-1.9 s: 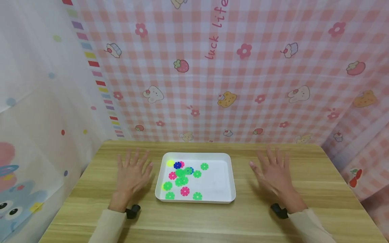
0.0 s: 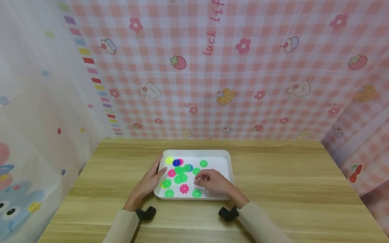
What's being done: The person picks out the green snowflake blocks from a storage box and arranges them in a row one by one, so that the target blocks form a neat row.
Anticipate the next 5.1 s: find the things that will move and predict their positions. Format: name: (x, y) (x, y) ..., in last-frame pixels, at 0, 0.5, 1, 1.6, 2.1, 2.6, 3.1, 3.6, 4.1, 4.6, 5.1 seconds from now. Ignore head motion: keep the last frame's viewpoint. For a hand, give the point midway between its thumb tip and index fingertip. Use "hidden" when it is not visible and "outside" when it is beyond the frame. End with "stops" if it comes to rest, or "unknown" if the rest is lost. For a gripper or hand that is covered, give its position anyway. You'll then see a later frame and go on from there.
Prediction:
green snowflake block: (197, 193) (197, 193) (197, 193) (197, 188) (199, 185) (208, 175) (242, 165) (245, 171) stops
right hand: (194, 179) (192, 188) (193, 190) (195, 186) (197, 183) (207, 171) (239, 160) (242, 166) (242, 166) (242, 165) (218, 154)

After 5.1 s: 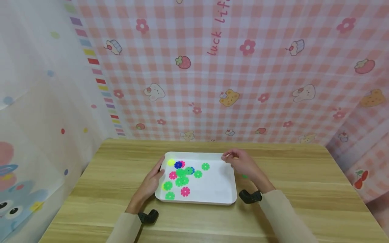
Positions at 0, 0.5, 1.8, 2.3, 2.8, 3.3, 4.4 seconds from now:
green snowflake block: (205, 167) (205, 167) (206, 168) (207, 166) (235, 160) (255, 169) (255, 175)
right hand: (220, 156) (206, 162) (206, 166) (208, 163) (234, 156) (254, 164) (254, 170)

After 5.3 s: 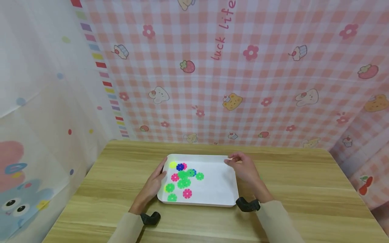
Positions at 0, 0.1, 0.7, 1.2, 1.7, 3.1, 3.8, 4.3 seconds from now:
green snowflake block: (200, 176) (200, 176) (200, 176) (200, 176) (200, 177) (200, 178) (209, 169) (241, 162)
right hand: (225, 158) (219, 158) (202, 169) (199, 173) (199, 175) (199, 176) (208, 167) (239, 159)

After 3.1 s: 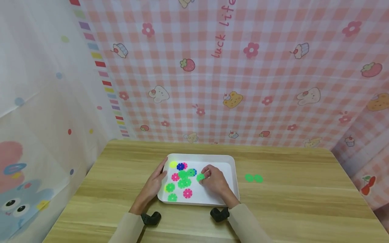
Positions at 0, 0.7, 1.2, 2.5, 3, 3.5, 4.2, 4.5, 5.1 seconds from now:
green snowflake block: (201, 178) (209, 169) (241, 162) (268, 177) stops
right hand: (200, 175) (208, 166) (240, 158) (266, 173) (265, 173) (261, 166) (211, 166) (192, 174) (182, 179)

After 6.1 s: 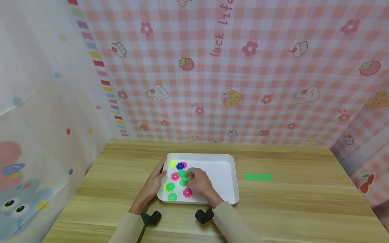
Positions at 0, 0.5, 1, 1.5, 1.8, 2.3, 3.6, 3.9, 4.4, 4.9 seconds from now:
green snowflake block: (184, 182) (186, 178) (194, 170) (216, 162) (234, 159) (265, 164) (277, 178) stops
right hand: (184, 178) (186, 176) (194, 166) (215, 159) (233, 155) (263, 160) (274, 173) (274, 171) (243, 161) (207, 166)

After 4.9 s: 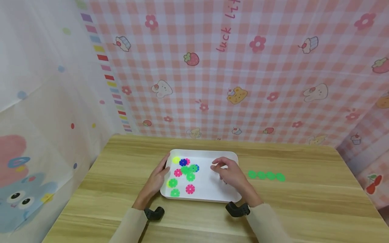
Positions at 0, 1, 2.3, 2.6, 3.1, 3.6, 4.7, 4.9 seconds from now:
green snowflake block: (190, 177) (190, 176) (193, 176) (199, 172) (214, 167) (231, 164) (289, 173) (290, 174)
right hand: (210, 164) (191, 174) (194, 172) (199, 169) (213, 163) (231, 159) (286, 168) (288, 170)

